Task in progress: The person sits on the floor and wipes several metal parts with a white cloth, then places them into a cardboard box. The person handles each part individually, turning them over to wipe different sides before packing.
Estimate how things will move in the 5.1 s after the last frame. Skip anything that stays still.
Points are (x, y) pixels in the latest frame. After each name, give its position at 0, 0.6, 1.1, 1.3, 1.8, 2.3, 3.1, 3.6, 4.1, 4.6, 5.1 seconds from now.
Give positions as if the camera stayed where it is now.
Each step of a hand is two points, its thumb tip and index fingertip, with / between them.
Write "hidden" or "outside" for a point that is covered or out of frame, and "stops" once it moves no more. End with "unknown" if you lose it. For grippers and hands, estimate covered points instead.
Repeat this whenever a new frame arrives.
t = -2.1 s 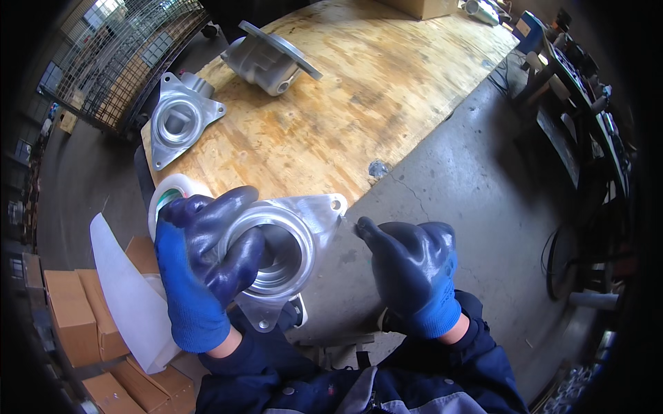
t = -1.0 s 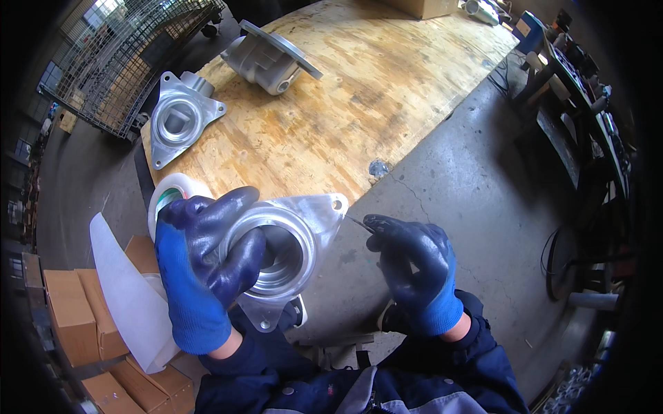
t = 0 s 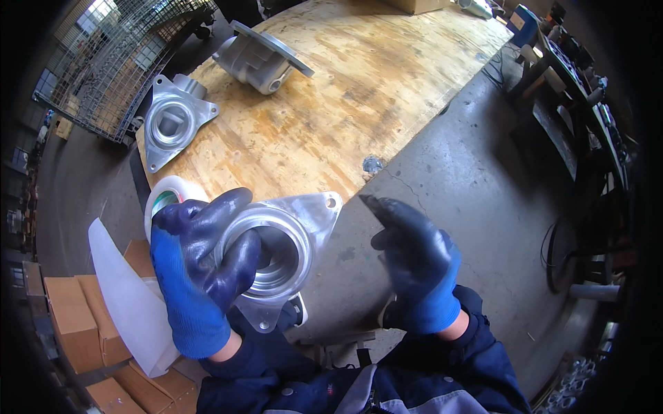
small metal scraper blade: (370, 204) (357, 214) (350, 218) (359, 213) (352, 226) (352, 225) (354, 218) (355, 214) (349, 216) (350, 226) (333, 250)
left hand: (248, 245)/(236, 203) (250, 247)/(235, 201) (250, 245)/(234, 205) (250, 244)/(232, 203) (249, 247)/(235, 201) (249, 243)/(230, 198) (215, 227)/(194, 190) (251, 245)/(235, 202) (245, 245)/(233, 204) stops
right hand: (390, 241)/(384, 213) (383, 241)/(370, 220) (380, 244)/(371, 215) (386, 245)/(375, 215) (380, 253)/(360, 230) (380, 250)/(366, 229) (386, 235)/(378, 202) (384, 235)/(368, 212) (390, 234)/(366, 216) (384, 245)/(363, 221) (373, 255)/(352, 237)

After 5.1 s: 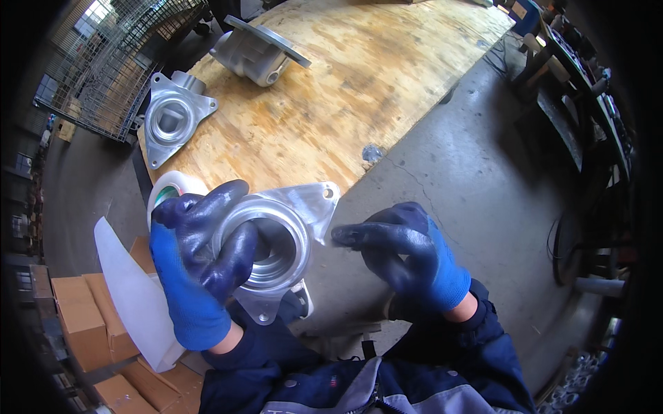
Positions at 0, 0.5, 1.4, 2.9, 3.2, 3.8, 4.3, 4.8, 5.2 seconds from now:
small metal scraper blade: (333, 239) (348, 204) (337, 198) (392, 172) (381, 162) (365, 186) (336, 192) (335, 194) (341, 204)
left hand: (247, 235)/(227, 193) (257, 237)/(215, 211) (256, 232)/(207, 204) (245, 228)/(207, 202) (243, 230)/(206, 201) (246, 225)/(209, 199) (246, 230)/(218, 197) (253, 232)/(214, 195) (252, 231)/(221, 195)
right hand: (374, 245)/(351, 226) (375, 214)/(353, 213) (351, 225)/(351, 207) (411, 190)/(400, 171) (406, 186)/(395, 170) (398, 200)/(373, 186) (372, 218)/(351, 189) (370, 217)/(347, 193) (380, 221)/(360, 207)

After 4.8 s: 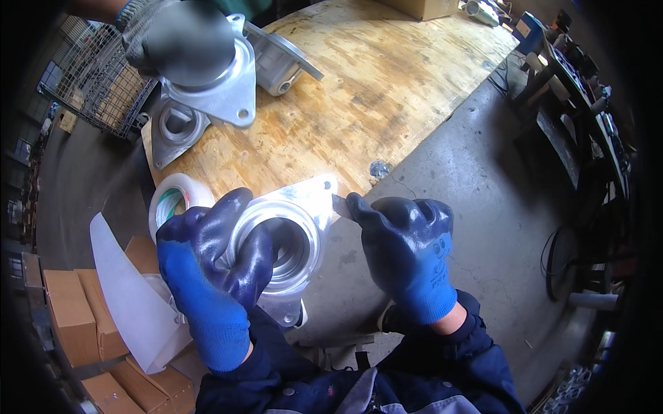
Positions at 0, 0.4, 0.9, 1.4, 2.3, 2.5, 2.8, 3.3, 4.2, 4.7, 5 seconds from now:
aluminum housing with triangular flange: (282, 246) (279, 247) (275, 248) (275, 250) (276, 248) (276, 248) (274, 248) (274, 247) (272, 247) (277, 248) (233, 297)
small metal scraper blade: (343, 207) (346, 217) (372, 209) hidden hidden (340, 215) (344, 216) (351, 206) (347, 210) (362, 208) (375, 204)
left hand: (261, 241)/(225, 202) (260, 240)/(232, 202) (259, 241)/(221, 206) (248, 239)/(213, 207) (256, 234)/(224, 197) (255, 236)/(225, 195) (253, 238)/(231, 196) (254, 235)/(231, 194) (253, 233)/(225, 194) (251, 237)/(222, 202) (199, 301)/(166, 267)
right hand: (375, 231)/(355, 207) (384, 235)/(365, 221) (386, 229)/(381, 207) (388, 228)/(379, 210) (378, 234)/(362, 212) (376, 239)/(359, 217) (376, 238)/(360, 220) (373, 235)/(364, 210) (370, 236)/(358, 216) (392, 227)/(370, 216) (371, 241)/(345, 217)

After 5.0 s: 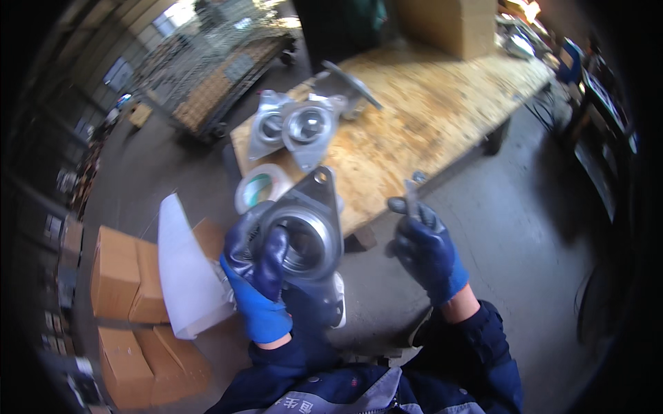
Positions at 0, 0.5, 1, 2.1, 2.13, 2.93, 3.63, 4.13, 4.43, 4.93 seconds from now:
aluminum housing with triangular flange: (304, 238) (164, 339) (173, 324) (214, 299) (208, 305) (227, 303) stops
small metal scraper blade: (412, 198) (441, 181) hidden (513, 196) (501, 197) (358, 185) (359, 194) hidden hidden hidden
white foam packing sheet: (186, 272) (186, 272) (186, 272) (186, 272) (186, 272) (186, 272) (186, 272) (180, 268) (177, 287) (196, 300)
open cardboard box: (215, 264) (215, 264) (215, 264) (215, 264) (215, 264) (215, 264) (215, 264) (219, 279) (219, 284) (244, 297)
aluminum housing with triangular flange: hidden hidden (244, 291) (244, 291) (244, 291) (244, 291) (244, 291) (244, 291) (244, 291) (265, 313)
left hand: (280, 232)/(261, 208) (167, 323)/(143, 315) (171, 316)/(160, 313) (209, 300)/(205, 297) (211, 299)/(206, 296) (194, 297)/(199, 292) (168, 322)/(164, 311) (201, 298)/(184, 282) (199, 299)/(202, 303) (200, 311)/(191, 307)
right hand: (406, 220)/(390, 204) (416, 225)/(417, 220) (496, 208)/(487, 199) (492, 228)/(491, 203) (491, 231)/(490, 206) (351, 201)/(352, 178) (246, 301)/(240, 281) (248, 314)/(247, 310) (257, 324)/(261, 325) (250, 327)/(254, 313)

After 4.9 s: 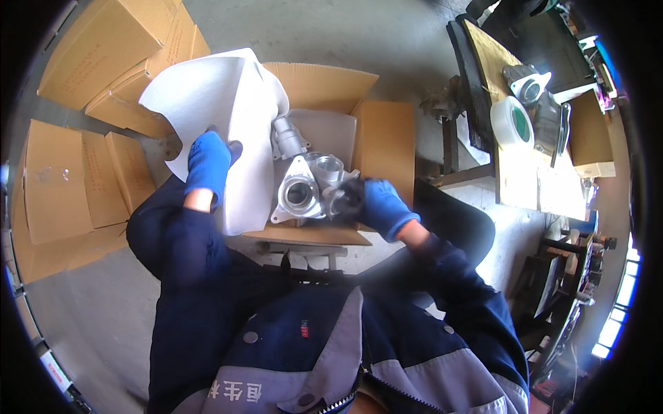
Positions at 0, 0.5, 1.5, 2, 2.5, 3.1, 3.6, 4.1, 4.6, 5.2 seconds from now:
aluminum housing with triangular flange: (340, 197) (327, 185) (524, 177) (528, 171) stops
aluminum housing with triangular flange: hidden hidden (314, 170) (314, 170) (305, 173) (325, 168) (331, 145) (318, 149) (324, 134) (324, 143)
left hand: (229, 146)/(210, 132) (275, 166)/(267, 144) (256, 139)/(251, 126) (266, 123)/(261, 106) (299, 186)/(278, 161) (296, 197)/(277, 171) (297, 200)/(278, 176) stops
right hand: (334, 211)/(339, 193) (314, 179)/(316, 178) (562, 149)/(551, 149) (424, 129)/(420, 113) (314, 184)/(307, 165) (320, 168)/(320, 160) (311, 166)/(298, 152) (336, 170)/(327, 177) (339, 152)/(332, 155) (334, 168)/(324, 169)

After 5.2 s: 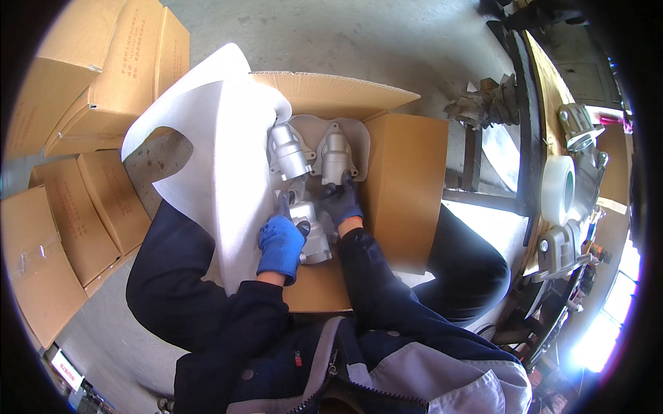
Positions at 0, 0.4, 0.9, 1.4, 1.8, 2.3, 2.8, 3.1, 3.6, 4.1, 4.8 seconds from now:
aluminum housing with triangular flange: (309, 230) (307, 232) (307, 232) (305, 224) (328, 196) (314, 153) (316, 142) (319, 143) (317, 143) (318, 144) (324, 147)
aluminum housing with triangular flange: hidden hidden hidden hidden (304, 220) (304, 220) (304, 220) (302, 218) (298, 214) (298, 209) (304, 206)
left hand: (303, 226)/(283, 197) (302, 226)/(282, 194) (302, 227)/(281, 194) (302, 207)/(282, 174) (297, 184)/(296, 174) (317, 165)/(316, 154) (285, 169)/(290, 176) (292, 166)/(304, 168) (284, 184)/(289, 187) (293, 220)/(279, 206) (307, 222)/(301, 211)
right hand: (343, 175)/(331, 175) (346, 173)/(329, 170) (337, 167)/(326, 166) (347, 182)/(335, 184) (354, 220)/(361, 192) (336, 134)/(336, 130) (318, 139)/(336, 139) (322, 144)/(338, 143) (330, 145)/(337, 139) (315, 161)/(316, 149) (326, 231)/(322, 217)

